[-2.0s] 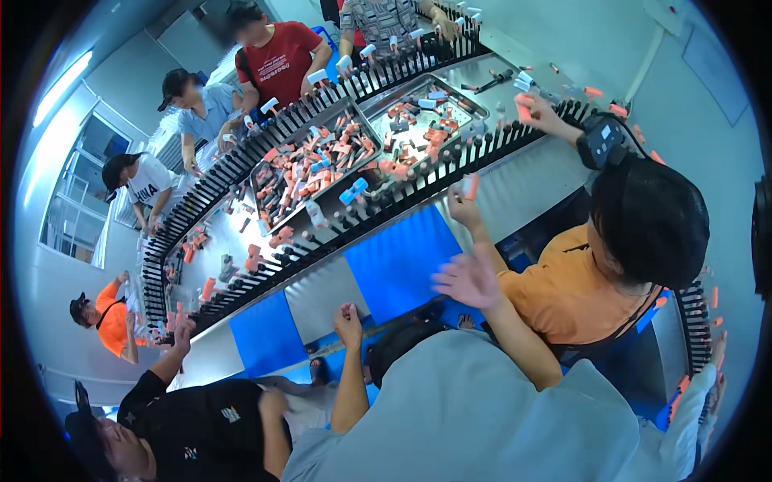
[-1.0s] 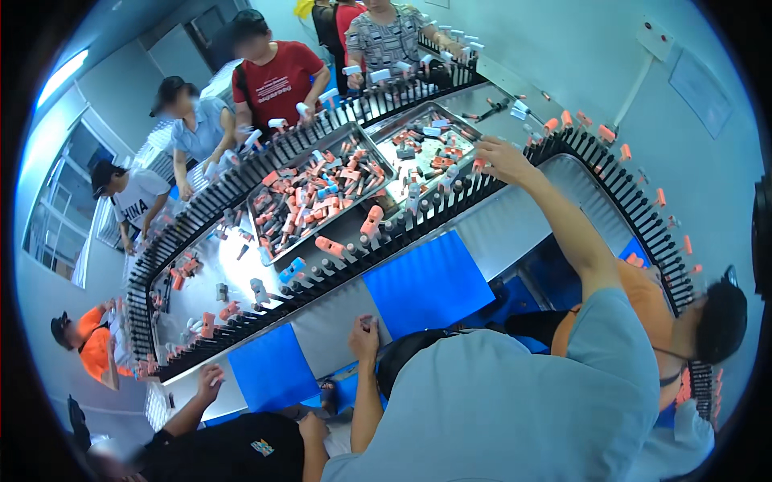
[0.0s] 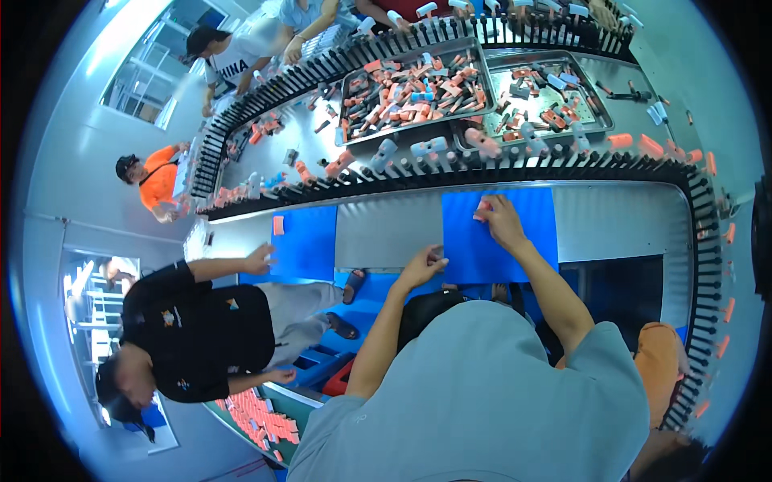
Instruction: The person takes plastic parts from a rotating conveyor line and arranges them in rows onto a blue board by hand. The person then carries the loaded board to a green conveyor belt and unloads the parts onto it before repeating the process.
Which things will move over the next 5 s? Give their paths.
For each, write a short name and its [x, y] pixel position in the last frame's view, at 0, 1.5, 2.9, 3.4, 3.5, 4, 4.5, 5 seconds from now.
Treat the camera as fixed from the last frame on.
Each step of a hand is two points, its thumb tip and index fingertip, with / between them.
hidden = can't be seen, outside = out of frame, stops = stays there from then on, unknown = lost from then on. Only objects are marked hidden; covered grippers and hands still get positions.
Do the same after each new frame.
orange plastic shell: [482, 211] [497, 231] stops
orange plastic shell: hidden [502, 131] [512, 228] stops
orange plastic shell: hidden hidden [498, 178] [455, 158] [487, 208] [528, 231] [521, 231] [521, 231]
orange plastic shell: hidden hidden hidden hidden hidden [268, 177] [473, 213] [488, 234]
left hand: [445, 262]/[439, 246] [442, 310]/[440, 293] [416, 179]/[404, 165] [365, 180]/[355, 172] [356, 180]/[348, 171] [285, 176]/[274, 176] [479, 216]/[467, 201] outside
right hand: [483, 220]/[477, 212] [487, 147]/[489, 133] [493, 183]/[490, 168] [457, 180]/[456, 158] [477, 220]/[477, 199] [526, 238]/[522, 229] [528, 201]/[526, 189] [517, 173]/[521, 162]

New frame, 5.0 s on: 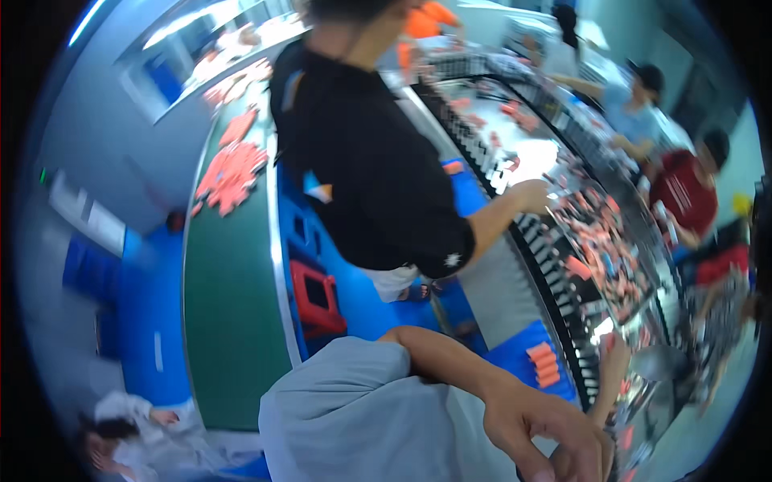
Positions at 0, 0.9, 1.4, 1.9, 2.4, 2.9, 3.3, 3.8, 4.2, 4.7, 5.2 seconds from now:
orange plastic shell: hidden [566, 338] [561, 359] [565, 354] stops
orange plastic shell: hidden hidden hidden [617, 369] [611, 333] [554, 384] [564, 374] [565, 353] [571, 365] stops
orange plastic shell: hidden hidden hidden hidden hidden hidden hidden [480, 111] [548, 286] [553, 310] [562, 311]
left hand: outside [540, 399]/[531, 416] [562, 305]/[569, 300] [591, 309]/[600, 292] [573, 280]/[578, 256] [560, 229]/[558, 229] [532, 171]/[521, 167] [504, 128]/[502, 122] [547, 290]/[552, 278] [542, 323]/[545, 314] [580, 284]/[587, 256]
right hand: [604, 336]/[611, 335] [559, 331]/[569, 329] [566, 359]/[570, 364] [615, 364]/[627, 355] [608, 331]/[617, 321] [553, 378]/[563, 371] [556, 370]/[563, 366] [557, 373]/[567, 361] [544, 372]/[552, 370] [534, 383]/[551, 393] [549, 398]/[552, 403]

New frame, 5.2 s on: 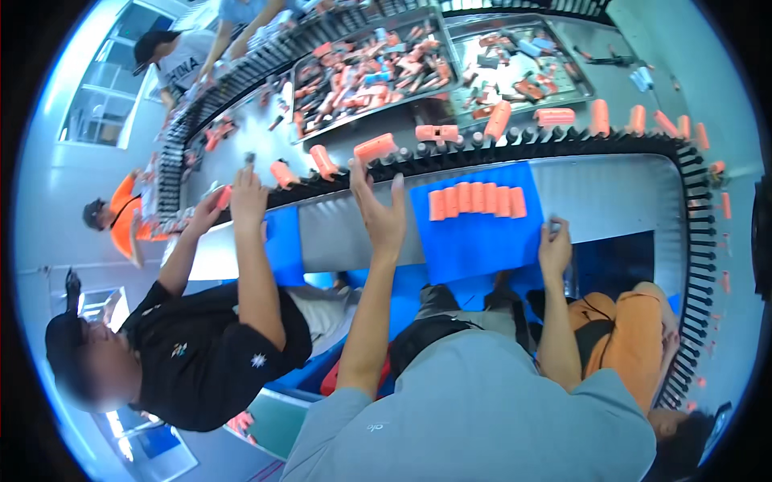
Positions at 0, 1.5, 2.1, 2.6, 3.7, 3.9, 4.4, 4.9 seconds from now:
orange plastic shell: hidden [266, 230] [398, 221] [413, 194] [418, 205] [409, 205] stops
orange plastic shell: hidden hidden hidden hidden [415, 140] [390, 166] [469, 230] [469, 230]
orange plastic shell: hidden hidden hidden hidden hidden hidden [292, 178] [251, 191]
left hand: [395, 181]/[359, 161] [267, 226]/[253, 218] [399, 217]/[391, 203] [427, 195]/[404, 178] [421, 211]/[405, 196] [414, 214]/[398, 200] [310, 181]/[286, 169] [252, 194]/[247, 193]
right hand: [540, 222]/[549, 217] [449, 282]/[451, 277] [475, 245]/[476, 238] [500, 233]/[511, 217] [423, 147]/[419, 140] [401, 180]/[396, 163] [422, 203]/[433, 179] [328, 184]/[324, 176]

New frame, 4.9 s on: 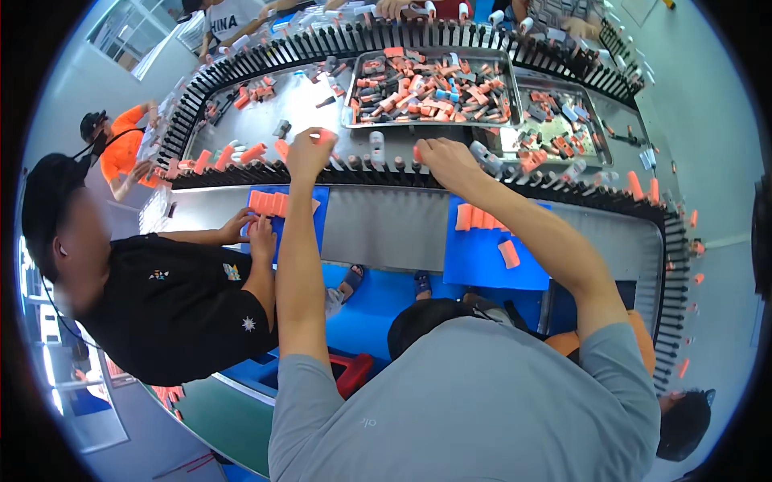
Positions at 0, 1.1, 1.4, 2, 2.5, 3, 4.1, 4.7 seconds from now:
orange plastic shell: [324, 139] [479, 243] [486, 246] stops
orange plastic shell: [419, 153] [532, 250] [535, 249] [533, 260] stops
orange plastic shell: hidden hidden hidden [460, 141] [498, 203] [527, 260] stops
orange plastic shell: hidden hidden hidden hidden hidden [410, 135] [292, 132] [444, 241]
left hand: [328, 141]/[319, 138] [484, 248]/[475, 235] [497, 224]/[488, 216] [409, 259]/[408, 254] [385, 268]/[383, 264] [419, 141]/[403, 118] [295, 138]/[289, 125] [448, 244]/[440, 227]
right hand: [423, 162]/[422, 154] [524, 252]/[536, 250] [533, 230]/[541, 227] [463, 144]/[474, 148] [414, 166]/[413, 159] [523, 255]/[532, 247] [425, 144]/[437, 133] [500, 270]/[494, 263]

